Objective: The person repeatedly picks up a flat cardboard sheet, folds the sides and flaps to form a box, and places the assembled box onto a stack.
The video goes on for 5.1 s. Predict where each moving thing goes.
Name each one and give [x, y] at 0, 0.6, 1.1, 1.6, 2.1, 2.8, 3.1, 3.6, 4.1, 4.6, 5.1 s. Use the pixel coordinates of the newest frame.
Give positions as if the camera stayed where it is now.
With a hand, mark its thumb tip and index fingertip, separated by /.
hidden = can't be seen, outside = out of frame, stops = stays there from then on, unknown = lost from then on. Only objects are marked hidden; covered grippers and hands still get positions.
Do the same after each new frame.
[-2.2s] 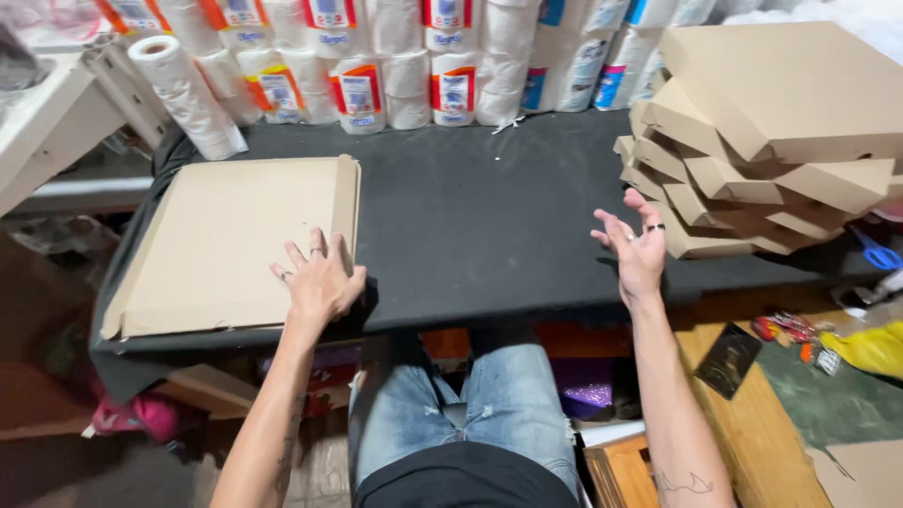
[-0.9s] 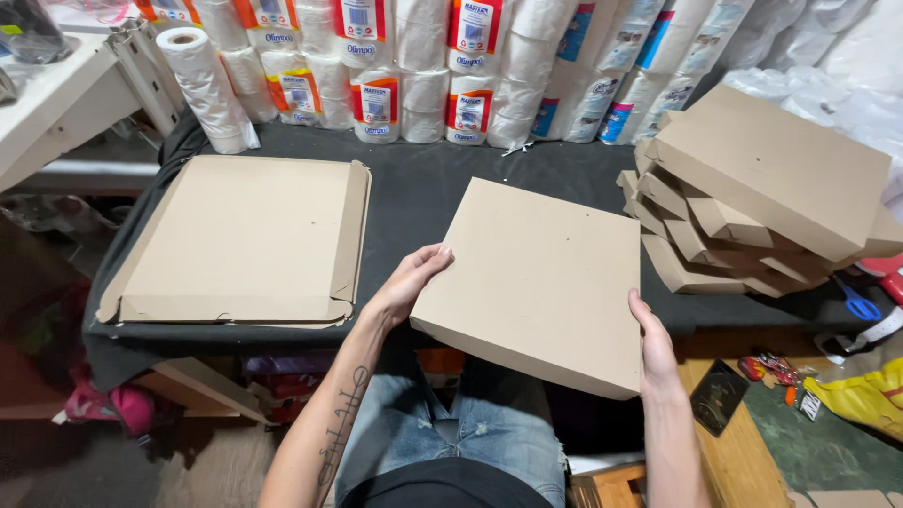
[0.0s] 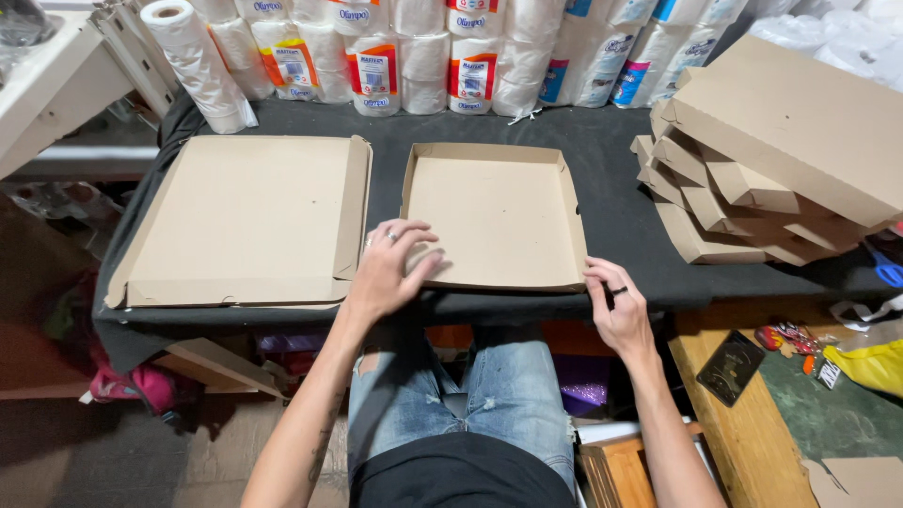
brown cardboard pizza box tray: [494, 219] [486, 196] [486, 198] [494, 206] [475, 198] [482, 199] [495, 202] [480, 195] [482, 195] [502, 197] [472, 205]
left hand: [438, 260]/[435, 242] [450, 255]/[444, 253] [425, 246]/[444, 238] [422, 264]/[447, 250] [485, 269]/[478, 262] [451, 241]/[471, 239] [419, 255]/[428, 241] [507, 263]/[506, 255] [464, 254]/[499, 258] [430, 260]/[444, 243] [522, 282]/[526, 270]
right hand: [591, 278]/[585, 270] [579, 262]/[571, 261] [592, 261]/[595, 262] [484, 286]/[489, 271] [504, 285]/[505, 282] [580, 270]/[579, 271] [593, 265]/[591, 266] [544, 278]/[547, 272] [575, 274]/[575, 273] [539, 276]/[544, 267] [550, 285]/[554, 280]

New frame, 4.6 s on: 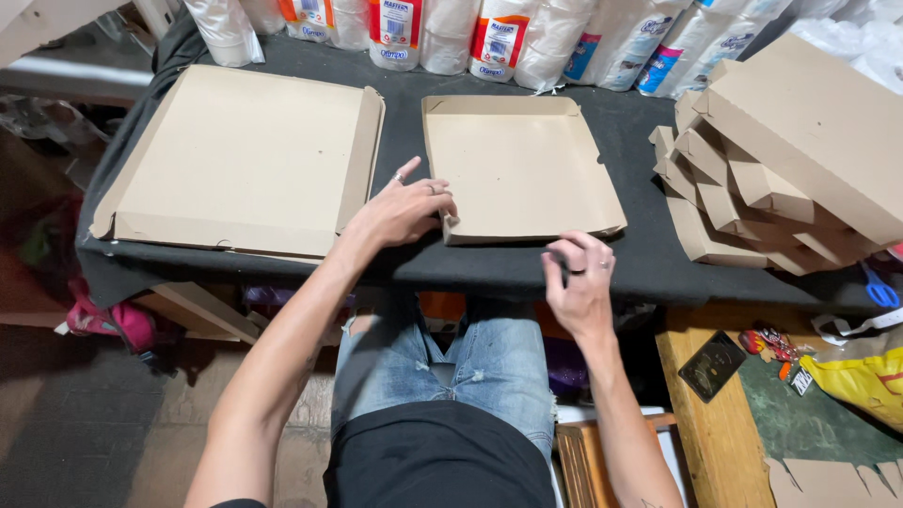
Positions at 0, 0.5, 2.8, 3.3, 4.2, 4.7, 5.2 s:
brown cardboard pizza box tray: [519, 169] [486, 174] [249, 152] [249, 149] [247, 161] [251, 158] [257, 170]
left hand: [435, 226]/[451, 211] [525, 260]/[531, 249] [294, 203]/[254, 203] [297, 205]/[250, 202] [243, 219]/[256, 247] [229, 218]/[224, 258] [199, 102]/[188, 88]

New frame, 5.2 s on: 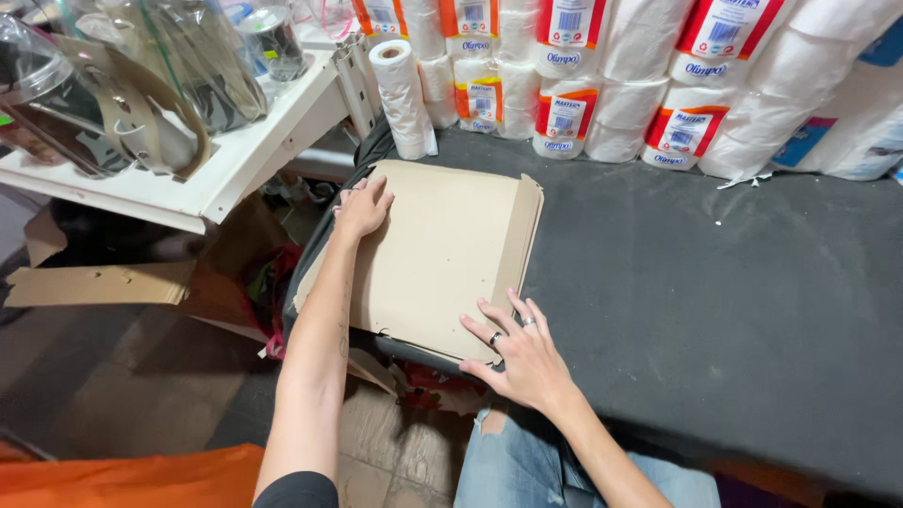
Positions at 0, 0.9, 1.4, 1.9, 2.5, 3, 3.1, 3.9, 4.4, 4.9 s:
brown cardboard pizza box tray: outside outside outside outside [753, 330] [736, 300] [702, 289] [666, 274] [674, 277] [702, 290]
left hand: [390, 192]/[383, 179] [525, 230]/[513, 197] [570, 267]/[588, 236] [673, 332]/[680, 320] [641, 302]/[642, 292] [583, 272]/[603, 251] [571, 270]/[596, 257] [622, 337]/[616, 335] [601, 331]/[610, 329] [646, 371]/[631, 337]
right hand: [463, 368]/[461, 320] [455, 370]/[455, 328] [841, 299]/[868, 296] outside outside [876, 372]/outside [868, 391]/outside [776, 403]/[777, 393] [829, 402]/[824, 394] [705, 412]/[717, 403]

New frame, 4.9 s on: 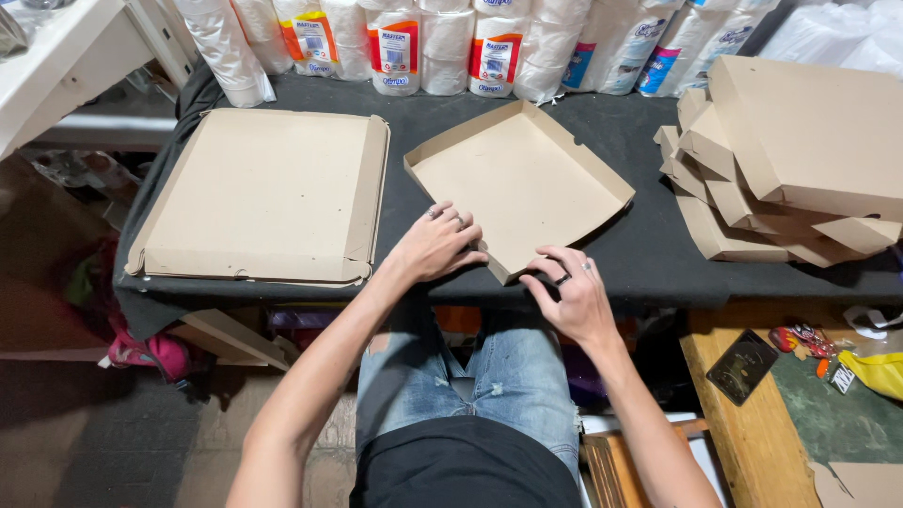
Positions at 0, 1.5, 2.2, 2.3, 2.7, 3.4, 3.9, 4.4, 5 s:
brown cardboard pizza box tray: [518, 188] [544, 184] [519, 178] [529, 180] [546, 179] [495, 178] [493, 177] [507, 188] [328, 90]
left hand: [487, 261]/[473, 237] [507, 254]/[497, 238] [459, 216]/[485, 201] [443, 214]/[470, 192] [454, 227]/[482, 217] [524, 257]/[517, 256] [522, 253]/[517, 251] [439, 242]/[475, 221] [332, 205]/[320, 184]
right hand: [528, 275]/[534, 265] [530, 279]/[535, 274] [604, 256]/[602, 254] [637, 253]/[633, 251] [596, 250]/[599, 247] [559, 272]/[552, 264] [551, 261]/[550, 259] [606, 270]/[602, 272] [594, 229]/[601, 214]

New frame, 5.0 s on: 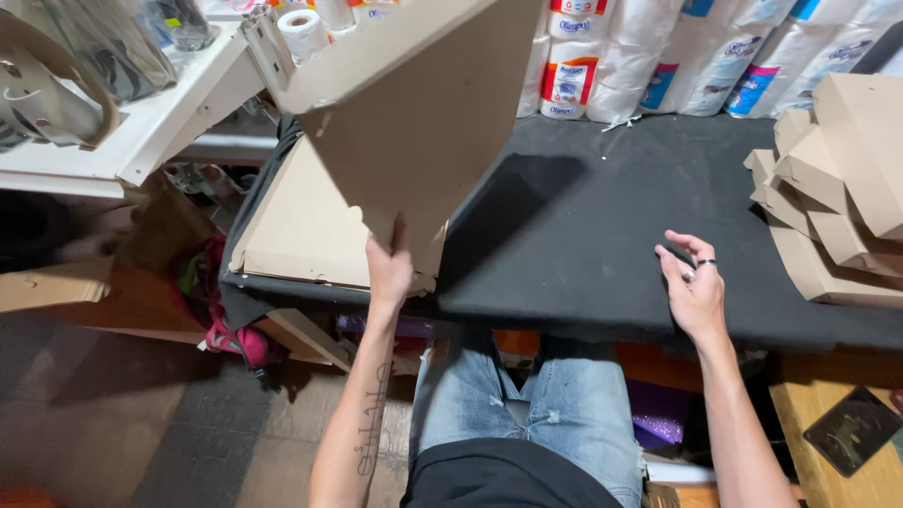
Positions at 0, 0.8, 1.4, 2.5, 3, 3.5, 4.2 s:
brown cardboard pizza box tray: [409, 113] [345, 198] [345, 202] stops
brown cardboard pizza box tray: [868, 148] [868, 148] [868, 148] [868, 148] [868, 148] [868, 148] outside
left hand: [404, 218]/[395, 199] [369, 239]/[338, 237] [375, 245]/[332, 246] [285, 259]/[271, 270] [356, 245]/[336, 219] [414, 236]/[401, 222] [540, 249]/[542, 238]
right hand: [669, 255]/[679, 239] [654, 262]/[662, 246] [654, 265]/[662, 247] [643, 265]/[650, 251] [643, 267]/[644, 256] [775, 239]/[796, 247] outside

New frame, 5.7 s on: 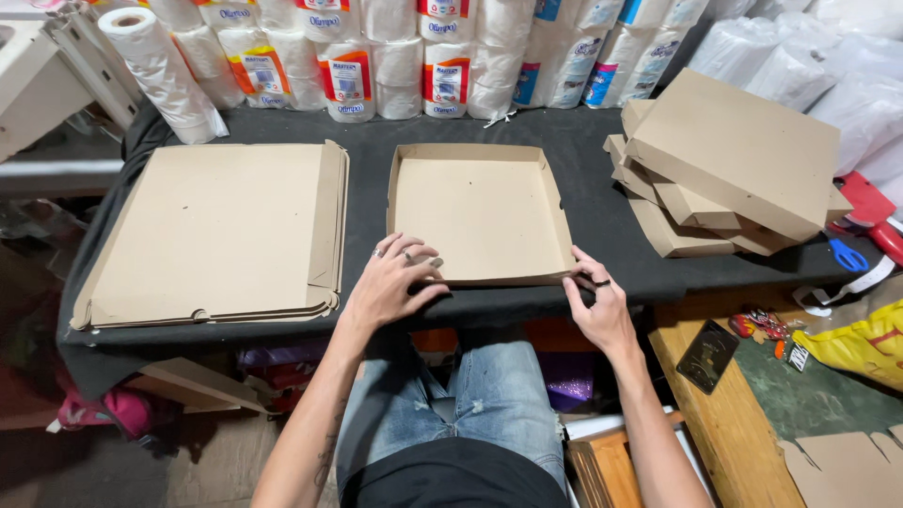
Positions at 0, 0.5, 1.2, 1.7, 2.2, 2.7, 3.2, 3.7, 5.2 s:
brown cardboard pizza box tray: [477, 216] [464, 197] [496, 207] [447, 200] [471, 205] [497, 203] [463, 198] [484, 201] [448, 193]
left hand: [446, 281]/[438, 269] [420, 250]/[416, 255] [449, 275]/[438, 254] [473, 269]/[469, 266] [367, 236]/[394, 225] [468, 283]/[450, 257] [466, 263]/[475, 259] [389, 231]/[419, 223] [465, 256]/[466, 251]
right hand: [569, 282]/[569, 269] [545, 265]/[544, 262] [492, 295]/[503, 279] [512, 279]/[516, 274] [573, 277]/[573, 276] [495, 308]/[504, 294] [516, 278]/[521, 274] [579, 273]/[579, 272] [528, 268]/[528, 265]

